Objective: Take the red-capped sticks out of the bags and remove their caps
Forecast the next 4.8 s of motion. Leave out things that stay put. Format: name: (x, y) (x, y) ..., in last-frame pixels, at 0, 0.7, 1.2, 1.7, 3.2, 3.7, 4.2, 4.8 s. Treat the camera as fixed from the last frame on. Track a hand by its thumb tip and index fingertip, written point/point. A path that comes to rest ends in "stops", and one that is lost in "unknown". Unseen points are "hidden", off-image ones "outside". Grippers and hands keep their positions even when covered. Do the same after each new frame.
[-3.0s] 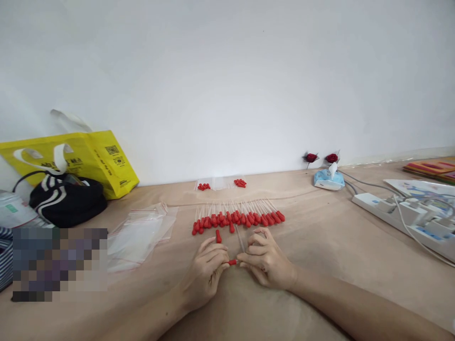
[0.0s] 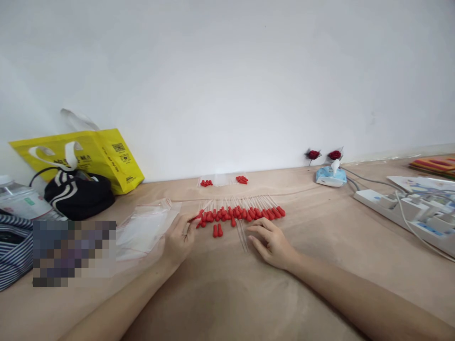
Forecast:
red rubber cap: (194, 218) (227, 246) (232, 246) (235, 249) (236, 256) (219, 249) (206, 234) (212, 230)
clear glass tube: (206, 207) (236, 232) (243, 245) (240, 249) (242, 257) (250, 241) (251, 229) (246, 237)
left hand: (198, 222)/(200, 217) (217, 256)/(226, 258) (228, 259)/(233, 240) (232, 250)/(239, 244) (229, 255)/(238, 259) (213, 250)/(219, 248) (208, 237)/(203, 231) (212, 238)/(208, 235)
right hand: (254, 239)/(246, 233) (248, 249)/(240, 231) (247, 247)/(243, 246) (243, 251)/(238, 248) (245, 260)/(238, 259) (257, 243)/(251, 238) (263, 234)/(256, 237) (248, 249)/(244, 240)

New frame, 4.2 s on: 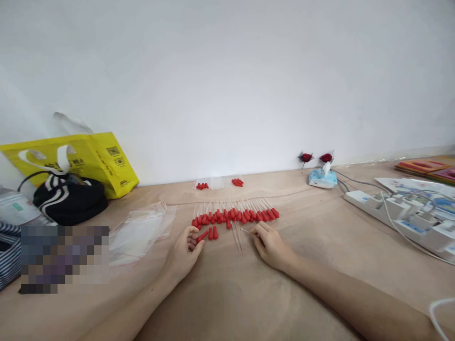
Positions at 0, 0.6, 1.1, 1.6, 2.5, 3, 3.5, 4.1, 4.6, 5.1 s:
red rubber cap: hidden hidden hidden hidden (217, 246) (224, 252) (226, 254) (207, 244) (200, 234) (200, 233)
clear glass tube: hidden hidden hidden hidden (233, 239) (233, 251) (234, 254) (245, 236) (244, 227) (242, 237)
left hand: (203, 240)/(199, 234) (208, 240)/(204, 238) (207, 239)/(205, 236) (206, 241)/(206, 239) (222, 247)/(225, 245) (226, 255)/(230, 249) (223, 257)/(229, 255) (205, 247)/(211, 242) (205, 237)/(199, 234) (206, 221)/(201, 219)
right hand: (258, 236)/(251, 239) (244, 250)/(239, 242) (248, 226)/(243, 218) (245, 215)/(244, 213) (247, 247)/(248, 235) (233, 254)/(228, 250) (236, 255)/(230, 254) (253, 241)/(243, 235) (253, 234)/(247, 238) (244, 242)/(239, 241)

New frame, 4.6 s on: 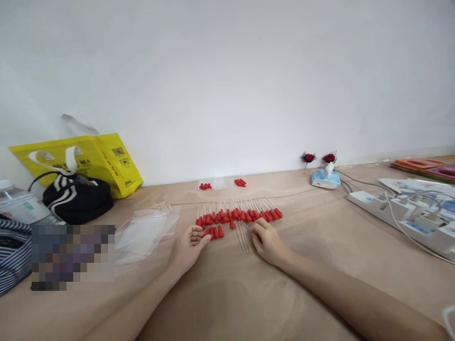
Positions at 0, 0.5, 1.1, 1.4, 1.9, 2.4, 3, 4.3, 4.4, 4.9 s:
clear glass tube: (247, 226) (246, 236) (246, 236) hidden hidden hidden hidden hidden hidden hidden
red rubber cap: (198, 222) (199, 223) (199, 214) (220, 236) (232, 247) (233, 252) (235, 255) (207, 235) stops
clear glass tube: hidden hidden (208, 205) (233, 229) (241, 245) (240, 251) (242, 255) (248, 236) stops
left hand: (209, 236)/(203, 233) (210, 221)/(204, 218) (196, 217)/(195, 219) (214, 242)/(216, 242) (225, 253)/(229, 252) (233, 253)/(237, 252) (229, 258)/(238, 261) (199, 221)/(195, 220) (201, 220)/(194, 221) (195, 217)/(193, 225)
right hand: (256, 233)/(250, 237) (247, 241)/(242, 240) (249, 239)/(244, 233) (248, 243)/(243, 221) (244, 247)/(237, 245) (242, 252)/(236, 249) (244, 256)/(239, 256) (253, 243)/(246, 242) (252, 243)/(245, 242) (261, 241)/(260, 241)

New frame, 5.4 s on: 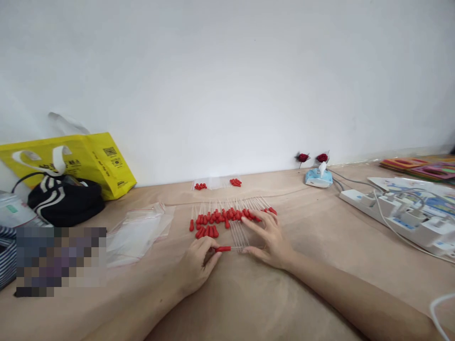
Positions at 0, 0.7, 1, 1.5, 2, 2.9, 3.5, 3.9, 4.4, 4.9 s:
red rubber cap: (223, 249) (227, 248) (227, 252) (211, 246) (188, 232) (194, 234) hidden hidden hidden hidden
clear glass tube: (238, 248) (234, 248) (233, 252) (247, 242) (250, 225) (246, 237) hidden hidden hidden hidden
red rubber cap: hidden hidden hidden hidden hidden (198, 219) (225, 248) (227, 249) (227, 253) (198, 232)
clear glass tube: hidden hidden hidden hidden hidden hidden (238, 244) (234, 248) (235, 253) (245, 227)
left hand: (217, 252)/(219, 251) (225, 250)/(230, 246) (225, 254)/(228, 254) (212, 249)/(219, 249) (192, 234)/(186, 229) (202, 216)/(196, 225) (223, 251)/(222, 252) (226, 252)/(231, 247) (225, 252)/(228, 258) (197, 235)/(202, 228)
right hand: (245, 249)/(243, 220) (234, 252)/(230, 246) (237, 251)/(231, 251) (248, 243)/(244, 243) (260, 231)/(250, 230) (250, 235)/(245, 239) (243, 247)/(236, 235) (239, 250)/(233, 246) (240, 255)/(235, 251) (253, 232)/(245, 230)

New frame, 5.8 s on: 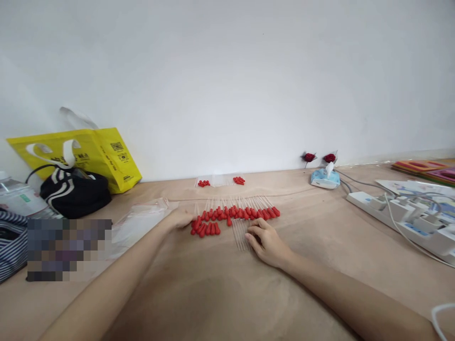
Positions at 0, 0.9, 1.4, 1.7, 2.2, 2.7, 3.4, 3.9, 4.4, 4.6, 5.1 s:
red rubber cap: hidden (227, 248) (229, 250) (227, 250) (222, 235) (230, 233) stops
clear glass tube: hidden (237, 246) (236, 249) (234, 250) (254, 222) (254, 231) (250, 236) hidden hidden hidden hidden
red rubber cap: hidden hidden hidden hidden hidden hidden hidden (198, 211) (215, 234) (225, 251) (222, 269)
clear glass tube: hidden hidden hidden hidden hidden hidden hidden (194, 198) (232, 231) (236, 248) (233, 265)
right hand: (248, 235)/(247, 238) (238, 248)/(233, 239) (239, 249)/(232, 248) (241, 250)/(233, 249) (263, 230)/(251, 223) (263, 232)/(256, 234) (249, 240)/(247, 236) (251, 239)/(248, 233) (250, 242)/(245, 220) (243, 250)/(235, 244) (242, 263)/(237, 263)

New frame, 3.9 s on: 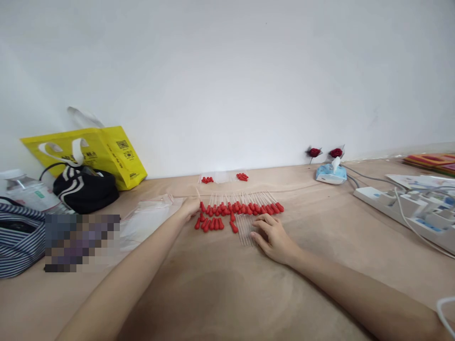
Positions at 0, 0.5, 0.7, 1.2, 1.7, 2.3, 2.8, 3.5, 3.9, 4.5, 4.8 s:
red rubber cap: (234, 227) (234, 227) (234, 227) (234, 227) (234, 227) (234, 227) (214, 227) (189, 227) (182, 230) stops
red rubber cap: (202, 207) (218, 228) (229, 245) (225, 262) (185, 224) (183, 221) stops
clear glass tube: (198, 194) (235, 226) (239, 242) (236, 259) (250, 223) (257, 231) (255, 231) hidden hidden hidden hidden
glass tube with red cap: hidden hidden (208, 207) (208, 207) (208, 207) (208, 207) (208, 207) (208, 207) (208, 206) (203, 202) (229, 217)
left hand: (206, 200)/(205, 201) (226, 229)/(226, 229) (236, 245)/(236, 241) (226, 262)/(228, 265) (188, 226)/(191, 224) (221, 228)/(222, 227) (235, 229)/(237, 231) (200, 214)/(196, 218) (209, 205)/(206, 212) (208, 198)/(206, 201) (217, 223)/(219, 225)
right hand: (254, 234)/(251, 228) (253, 236)/(248, 215) (246, 244)/(238, 238) (245, 257)/(240, 257) (260, 229)/(253, 226) (262, 226)/(259, 228) (256, 233)/(255, 227) (253, 238)/(255, 229) (256, 231)/(254, 228) (253, 231)/(252, 228) (259, 225)/(259, 209)

